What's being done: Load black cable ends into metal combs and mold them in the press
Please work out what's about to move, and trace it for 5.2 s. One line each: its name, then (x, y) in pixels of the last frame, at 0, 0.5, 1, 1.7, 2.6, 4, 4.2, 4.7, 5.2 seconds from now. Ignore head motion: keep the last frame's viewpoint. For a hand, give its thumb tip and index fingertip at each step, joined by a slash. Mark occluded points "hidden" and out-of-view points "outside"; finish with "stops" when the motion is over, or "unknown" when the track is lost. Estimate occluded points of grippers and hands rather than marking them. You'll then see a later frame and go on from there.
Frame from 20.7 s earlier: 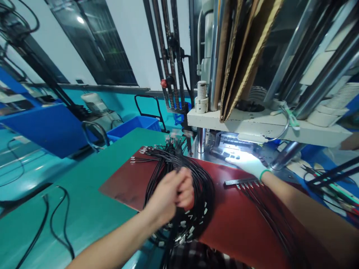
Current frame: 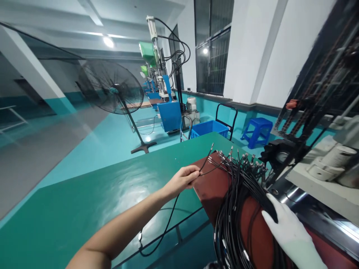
large bundle of black cables: (247, 209) (245, 209) (246, 213) (250, 220) (247, 210) (244, 225) (246, 232) (247, 232) (244, 230)
single black cable: (168, 217) (169, 207) (176, 211) (169, 187) stops
left hand: (202, 173)/(201, 177) (202, 173)/(197, 179) (198, 168)/(198, 170) (252, 208)/(241, 174) (243, 199)/(237, 171) (224, 197)/(209, 171) (224, 199)/(212, 177) (223, 198)/(217, 188) (219, 187)/(213, 180)
right hand: (266, 209)/(268, 197) (267, 209)/(268, 196) (265, 209)/(267, 197) (267, 210)/(268, 195) (262, 205)/(261, 190) (266, 204)/(268, 188) (272, 212)/(269, 202) (265, 213)/(269, 219) (268, 209)/(270, 213)

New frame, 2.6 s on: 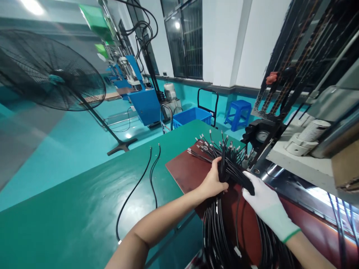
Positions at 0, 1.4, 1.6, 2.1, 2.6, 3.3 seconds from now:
large bundle of black cables: (233, 196) (231, 216) (234, 220) (234, 220) (231, 220) (235, 218)
left hand: (229, 186)/(221, 158) (209, 191)/(191, 165) (209, 192)/(196, 170) (208, 191)/(202, 180) (203, 181)/(196, 174) (205, 173)/(199, 168)
right hand: (247, 187)/(244, 172) (250, 187)/(251, 171) (256, 193)/(252, 183) (250, 197)/(253, 200) (252, 192)/(254, 195) (249, 189)/(249, 183)

